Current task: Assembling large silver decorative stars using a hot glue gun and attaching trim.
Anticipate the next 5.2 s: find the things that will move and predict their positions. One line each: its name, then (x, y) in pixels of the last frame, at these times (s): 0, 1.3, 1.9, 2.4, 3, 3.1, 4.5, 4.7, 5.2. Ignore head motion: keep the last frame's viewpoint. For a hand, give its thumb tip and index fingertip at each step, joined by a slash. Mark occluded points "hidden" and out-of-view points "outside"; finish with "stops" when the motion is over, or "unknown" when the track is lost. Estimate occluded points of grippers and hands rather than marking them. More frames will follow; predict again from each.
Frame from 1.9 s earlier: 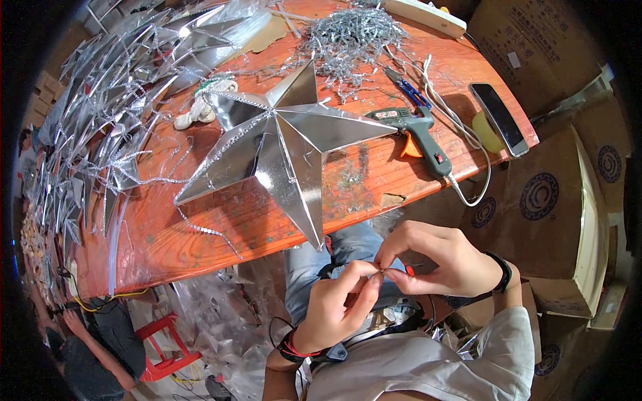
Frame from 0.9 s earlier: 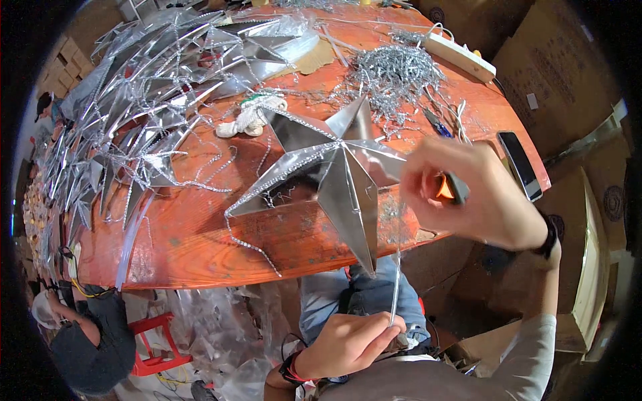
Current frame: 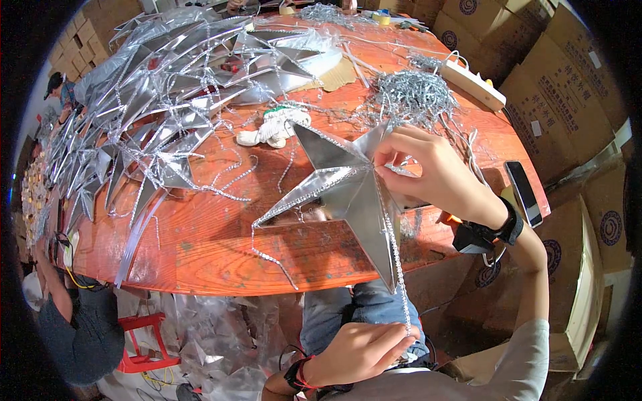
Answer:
large silver star: (359, 180) (359, 180) (359, 180) (359, 180) (359, 180) (359, 180) (359, 180) (366, 178) (380, 183)
silver beaded trim strip: (394, 251) (400, 249) (400, 247) (403, 247) (403, 248) (402, 247) (386, 237) (326, 214) (326, 214)
left hand: (407, 340)/(409, 335) (410, 337)/(413, 332) (405, 338)/(410, 328) (406, 339)/(411, 334) (399, 343)/(403, 339) (399, 343)/(403, 339) (347, 311)/(346, 306) (311, 317)/(308, 308) (227, 285)/(242, 288)
right hand: (388, 174)/(386, 160) (396, 188)/(389, 171) (397, 188)/(388, 170) (394, 193)/(384, 173) (401, 199)/(388, 171) (400, 200)/(386, 171) (421, 184)/(412, 163) (438, 206)/(435, 184) (442, 298)/(438, 280)

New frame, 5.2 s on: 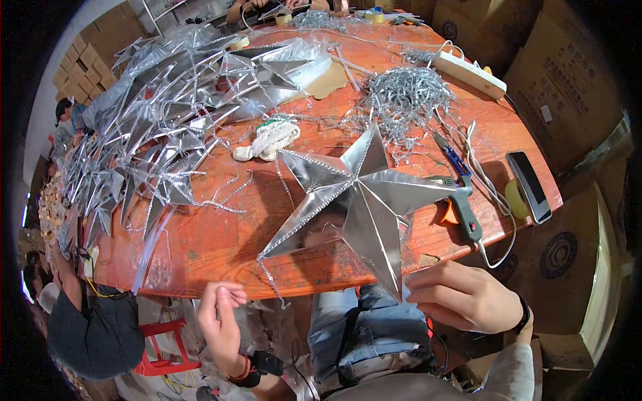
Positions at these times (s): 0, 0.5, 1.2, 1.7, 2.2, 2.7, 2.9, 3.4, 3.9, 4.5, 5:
dark green hot glue gun: (459, 202) (459, 202) (459, 202) (459, 202) (459, 202) (459, 202) (459, 202) (459, 202) (461, 198) (526, 186) (454, 204)
left hand: (224, 290)/(239, 292) (402, 344)/(411, 307) (324, 326)/(328, 322) (421, 317)/(423, 304) (409, 306)/(407, 301) (408, 306)/(401, 288) (399, 301)/(396, 290) (356, 323)/(341, 309) (196, 253)/(203, 248) (200, 254)/(205, 259) (218, 250)/(216, 255)
right hand: (430, 305)/(421, 286) (425, 335)/(432, 323) (450, 286)/(445, 283) (426, 313)/(430, 278) (414, 307)/(431, 283) (449, 303)/(407, 294) (431, 321)/(403, 294) (434, 296)/(425, 282) (454, 216)/(473, 202) (509, 223)/(525, 206) (448, 237)/(461, 209)

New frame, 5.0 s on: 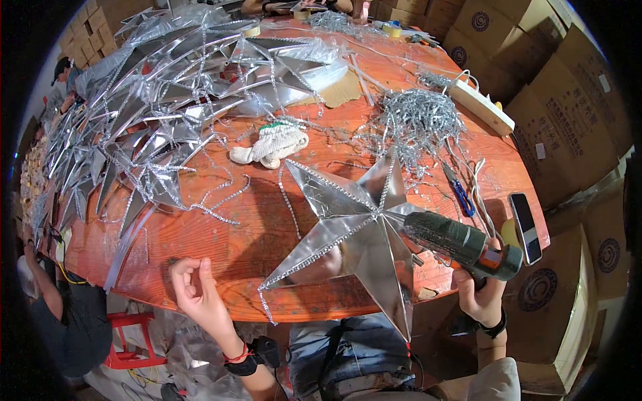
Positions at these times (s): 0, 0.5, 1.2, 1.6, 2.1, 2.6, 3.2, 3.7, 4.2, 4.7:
dark green hot glue gun: (461, 244) (460, 242) (476, 289) (472, 294) (478, 312) (481, 331) (478, 333) (463, 257) (461, 247) (461, 247)
left hand: (203, 261)/(199, 267) (203, 262)/(203, 257) (203, 257)/(201, 252) (203, 257)/(200, 251) (202, 258)/(199, 251) (193, 256)/(193, 248) (186, 257)/(190, 246) (190, 258)/(190, 249) (192, 260)/(189, 250) (200, 267)/(195, 248)
right hand: (450, 274)/(466, 249) (454, 272)/(465, 252) (468, 309)/(476, 286) (466, 315)/(475, 290) (474, 329)/(482, 301) (476, 349)/(483, 317) (476, 351)/(484, 316) (467, 272)/(476, 257) (486, 215)/(489, 211) (457, 205)/(461, 204)

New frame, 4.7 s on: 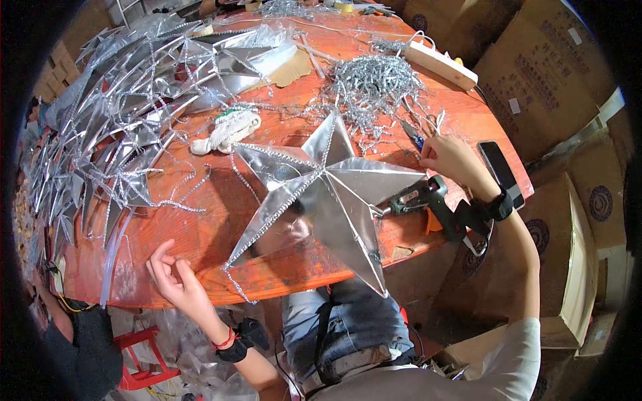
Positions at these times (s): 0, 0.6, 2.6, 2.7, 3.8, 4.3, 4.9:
silver beaded trim strip: hidden hidden (440, 324) (440, 325) (415, 326) (415, 322) (396, 283)
left hand: (179, 261)/(171, 243) (179, 259)/(165, 241) (420, 344)/(414, 314) (419, 344)/(413, 316) (410, 330)/(413, 318) (409, 327)/(411, 319) (393, 340)/(391, 338)
right hand: (424, 161)/(429, 160) (447, 120)/(450, 117) (448, 327)/(430, 326) (448, 327)/(430, 324) (426, 328)/(424, 317) (422, 327)/(425, 319) (405, 223)/(405, 206)

